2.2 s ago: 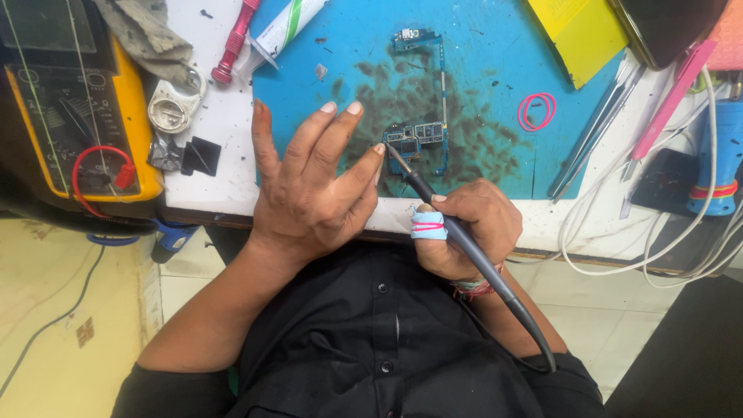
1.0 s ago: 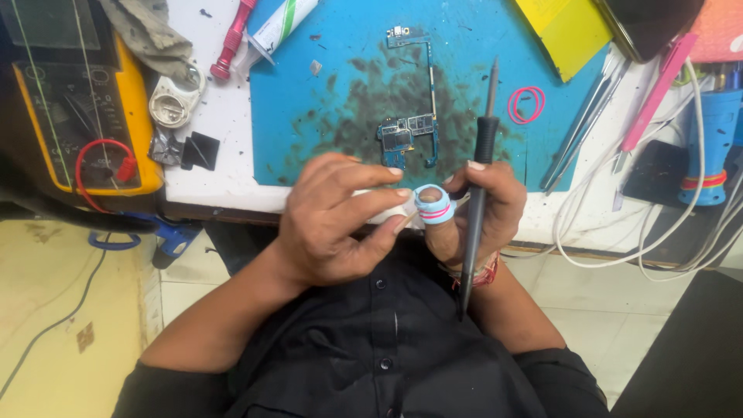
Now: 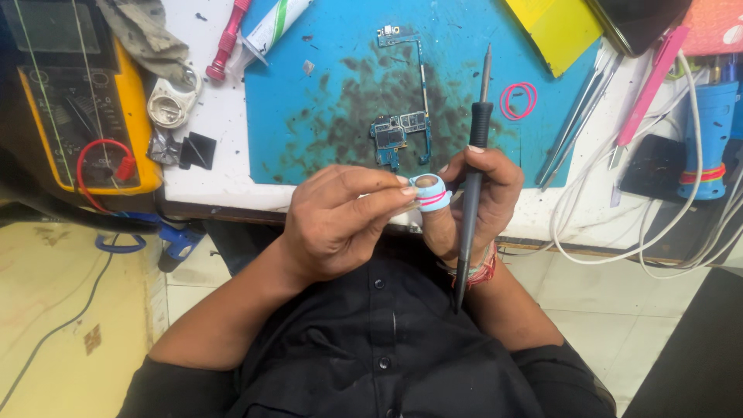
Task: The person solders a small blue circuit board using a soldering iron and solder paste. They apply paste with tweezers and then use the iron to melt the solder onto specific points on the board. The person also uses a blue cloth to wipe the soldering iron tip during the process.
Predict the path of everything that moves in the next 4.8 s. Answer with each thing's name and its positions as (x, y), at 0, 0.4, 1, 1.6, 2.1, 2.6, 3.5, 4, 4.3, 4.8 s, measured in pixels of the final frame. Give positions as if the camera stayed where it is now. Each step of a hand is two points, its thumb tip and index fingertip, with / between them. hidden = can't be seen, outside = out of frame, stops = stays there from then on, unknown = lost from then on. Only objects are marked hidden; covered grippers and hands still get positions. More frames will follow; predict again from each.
grey soldering iron: (475, 174) (469, 170) (465, 171) (468, 173) (456, 180) (455, 182) (459, 175) (445, 176) (446, 177) (450, 184)
light blue cloth strip: (431, 196) (428, 185) (422, 189) (421, 188) (413, 183) (405, 188) (444, 175) (409, 181) (412, 187) (278, 139)
pink rubber band: (432, 200) (429, 187) (422, 191) (420, 192) (412, 186) (393, 178) (329, 110) (315, 33) stops
left hand: (401, 208)/(409, 192) (395, 208)/(411, 180) (403, 204)/(400, 184) (396, 216)/(402, 199) (394, 210)/(393, 199) (373, 182)/(362, 176) (324, 143)/(328, 118) (397, 210)/(391, 166) (384, 190)/(381, 182) (272, 141)/(253, 118)
right hand: (425, 182)/(476, 154) (422, 179)/(470, 149) (415, 178)/(466, 146) (412, 182)/(468, 148) (407, 177)/(453, 161) (399, 183)/(453, 159) (414, 175)/(457, 154) (388, 205)/(443, 156) (385, 205)/(441, 156) (420, 192)/(454, 157)

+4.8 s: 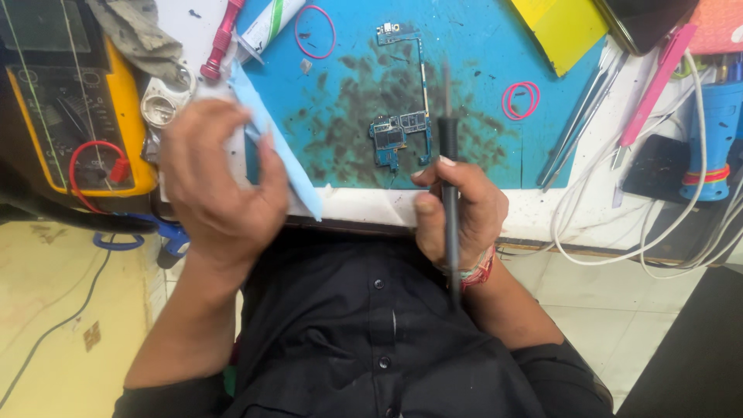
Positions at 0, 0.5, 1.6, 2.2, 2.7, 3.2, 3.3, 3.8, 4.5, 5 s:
grey soldering iron: (449, 186) (449, 195) (456, 211) (453, 212) stops
light blue cloth strip: (276, 139) (255, 109) stops
left hand: (271, 141)/(252, 118) (361, 168)/(356, 143) (369, 167)/(363, 138) stops
right hand: (419, 193)/(453, 159) (431, 174)/(446, 156) (433, 181)/(438, 178) (429, 181)/(436, 178) stops

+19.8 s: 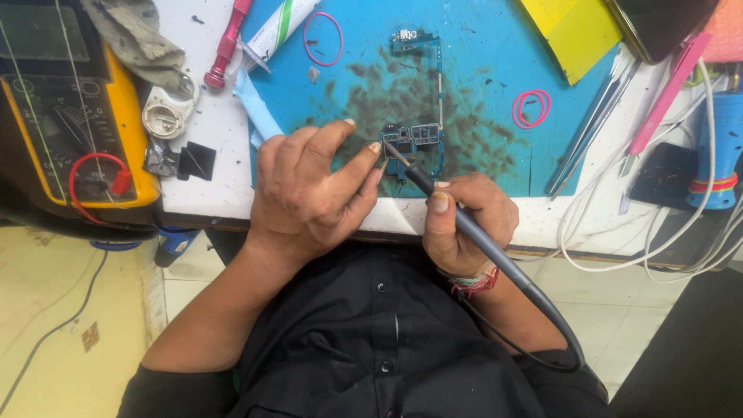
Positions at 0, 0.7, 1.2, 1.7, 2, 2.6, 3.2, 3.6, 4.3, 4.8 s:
grey soldering iron: (463, 222) (462, 223) (462, 223) (462, 223) (463, 223) (464, 223) (462, 221) (462, 220) (471, 208) (471, 211)
left hand: (376, 172)/(372, 146) (377, 172)/(373, 146) (376, 173)/(372, 147) (377, 173)/(373, 146) (377, 173)/(372, 146) (377, 173)/(373, 145) (376, 173)/(372, 145) (376, 172)/(371, 144) (353, 164)/(343, 129) unknown
right hand: (436, 190)/(447, 187) (438, 190)/(446, 188) (438, 190)/(446, 188) (439, 190)/(447, 189) (439, 190)/(447, 189) (439, 190)/(447, 187) (437, 188)/(446, 186) (436, 187)/(447, 186) (448, 187)/(464, 168) (446, 188)/(462, 169)

